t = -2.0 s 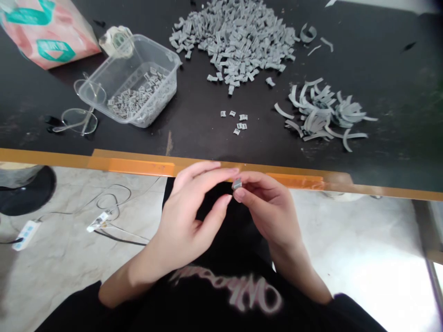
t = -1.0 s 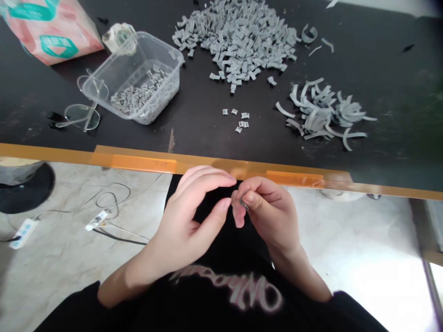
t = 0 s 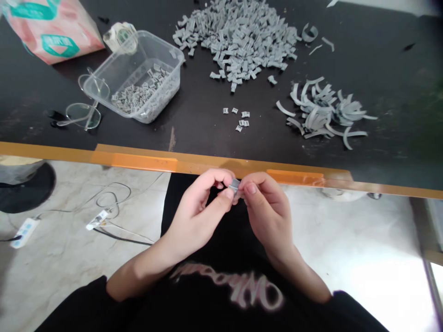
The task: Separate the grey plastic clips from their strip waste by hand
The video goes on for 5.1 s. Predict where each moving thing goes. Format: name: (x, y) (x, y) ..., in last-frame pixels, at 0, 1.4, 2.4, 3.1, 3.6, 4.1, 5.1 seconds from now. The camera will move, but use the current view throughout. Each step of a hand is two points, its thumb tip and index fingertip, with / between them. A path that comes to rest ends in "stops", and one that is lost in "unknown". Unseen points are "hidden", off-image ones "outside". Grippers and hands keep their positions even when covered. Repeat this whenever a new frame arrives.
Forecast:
grey clip with folded strip: (234, 186) (237, 194) (230, 186) (225, 172) (222, 183) (226, 167) hidden
left hand: (234, 188)/(235, 191) (232, 200)/(236, 207) (230, 188)/(238, 191) (226, 176)/(232, 180) (224, 183)/(225, 190) (223, 166)/(225, 171) (246, 44)/(233, 22)
right hand: (246, 185)/(241, 193) (238, 190)/(239, 193) (236, 179)/(237, 182) (226, 169)/(227, 173) (224, 181)/(224, 190) (233, 165)/(231, 176) (253, 146)/(247, 153)

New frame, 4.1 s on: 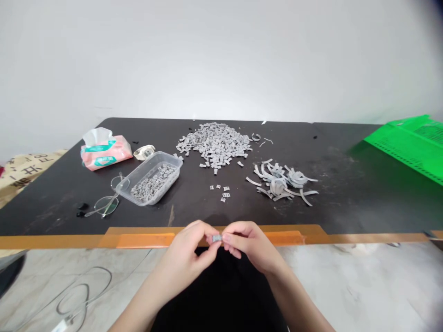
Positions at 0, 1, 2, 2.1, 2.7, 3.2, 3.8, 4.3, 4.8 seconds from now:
small grey plastic clip: (212, 187) (212, 187) hidden hidden (211, 180) (212, 175) stops
short grey strip: hidden hidden (237, 164) (226, 173) (217, 178) (216, 175) (214, 172) (214, 173) (218, 178)
left hand: (214, 238)/(216, 242) (223, 148)/(214, 138) (211, 186)/(213, 186) (210, 185)/(213, 184) (212, 181)/(211, 183) (214, 174)/(212, 175) (214, 174)/(214, 173) (211, 171)/(211, 173) (213, 176)/(215, 177)
right hand: (221, 236)/(222, 246) (237, 216)/(234, 221) (238, 177)/(235, 179) (228, 175)/(226, 176) (217, 179)/(217, 179) (212, 177)/(214, 177) stops

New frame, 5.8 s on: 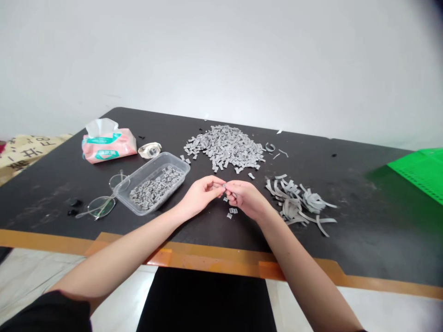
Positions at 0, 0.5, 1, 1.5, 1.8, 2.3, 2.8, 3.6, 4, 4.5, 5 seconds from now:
short grey strip: (226, 188) (220, 186) (222, 187) (221, 191) (223, 193) (220, 193) (226, 186) (222, 180) (222, 180) (225, 182) (229, 182)
left hand: (227, 189)/(225, 186) (228, 191)/(224, 189) (228, 191)/(223, 188) (230, 197)/(224, 193) (230, 198)/(225, 195) (230, 200)/(223, 198) (228, 193)/(224, 194) (224, 184)/(220, 190) (222, 184)/(222, 194) (220, 184)/(219, 190) (219, 182)/(218, 188)
right hand: (223, 187)/(227, 192) (223, 188)/(226, 187) (231, 185)/(227, 186) (226, 193)/(229, 195) (226, 196)/(230, 190) (223, 194)/(223, 192) (226, 183)/(223, 185) (226, 187)/(222, 191) (223, 186)/(226, 187) (223, 188)/(224, 186) (228, 180)/(228, 191)

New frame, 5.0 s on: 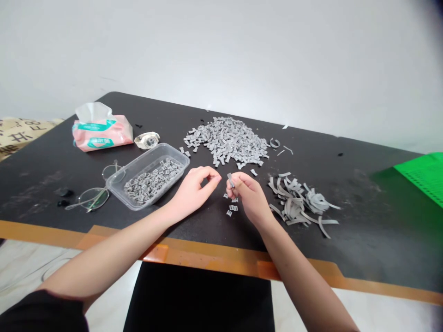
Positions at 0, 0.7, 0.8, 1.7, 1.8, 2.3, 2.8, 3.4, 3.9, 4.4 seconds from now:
small grey plastic clip: (232, 184) (225, 182) (225, 182) (224, 187) (223, 187) (224, 182) (235, 167) hidden hidden hidden
small grey plastic clip: (226, 196) (226, 196) (226, 196) (226, 196) (226, 196) (226, 196) (226, 196) (226, 195) (231, 187) (235, 177)
short grey strip: (230, 179) (226, 182) (226, 183) (225, 187) (224, 187) (225, 182) (237, 167) hidden hidden hidden
short grey strip: hidden hidden hidden hidden hidden hidden hidden hidden (238, 190) (239, 179)
left hand: (220, 178)/(219, 184) (224, 182)/(220, 187) (223, 181)/(221, 186) (225, 184)/(224, 191) (225, 184)/(223, 191) (226, 182)/(221, 188) (236, 166)/(231, 173) (226, 196)/(228, 192) (223, 194)/(227, 195) (234, 182)/(238, 181)
right hand: (230, 176)/(229, 188) (225, 186)/(222, 183) (226, 185)/(224, 183) (221, 187)/(227, 190) (222, 186)/(226, 189) (222, 180)/(224, 182) (239, 172)/(235, 170) (266, 186)/(264, 182) (239, 189)/(237, 184) (240, 180)/(243, 178)

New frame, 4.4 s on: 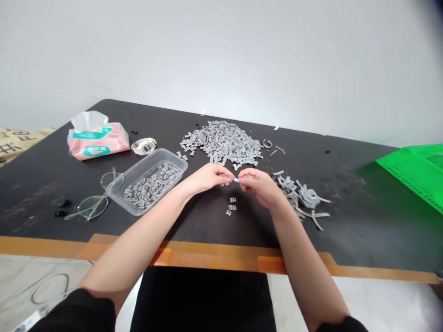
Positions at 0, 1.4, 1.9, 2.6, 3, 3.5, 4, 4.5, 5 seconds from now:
small grey plastic clip: (233, 178) (235, 173) (236, 174) (237, 170) (237, 169) (238, 172) (239, 170) (240, 176) (240, 174)
short grey strip: (237, 180) (237, 175) (237, 176) (238, 173) (238, 169) (238, 177) (241, 171) (240, 178) (240, 176)
left hand: (231, 182)/(235, 181) (234, 174)/(236, 172) (237, 175)/(239, 171) (236, 170)/(238, 170) (241, 169)/(240, 171) (243, 170)/(240, 172) (238, 167)/(238, 168) (246, 173)/(243, 174) (244, 175)/(241, 175)
right hand: (237, 181)/(240, 178) (238, 175)/(241, 174) (237, 174)/(241, 174) (239, 172)/(241, 172) (242, 172)/(240, 167) (238, 177)/(240, 178) (241, 175)/(242, 170) (240, 176)/(241, 180) (240, 172)/(242, 178)

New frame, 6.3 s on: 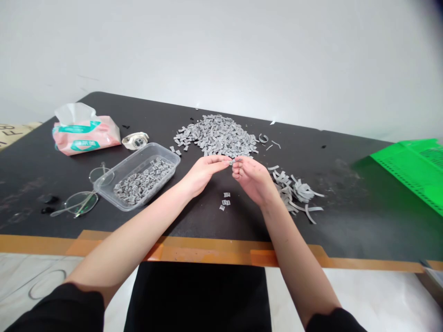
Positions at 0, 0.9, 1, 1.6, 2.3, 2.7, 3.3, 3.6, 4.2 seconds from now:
left hand: (233, 164)/(233, 162) (231, 166)/(234, 162) (231, 166)/(235, 161) (231, 168)/(237, 158) (234, 170)/(235, 167) (234, 169)/(235, 163) (233, 169)/(232, 174) (231, 167)/(233, 167) (231, 168)/(232, 174)
right hand: (240, 164)/(237, 161) (233, 168)/(231, 168) (233, 167)/(232, 170) (234, 166)/(232, 167) (233, 164)/(233, 171) (233, 165)/(233, 170) (234, 164)/(232, 171) (234, 165)/(231, 168) (232, 169)/(233, 165)

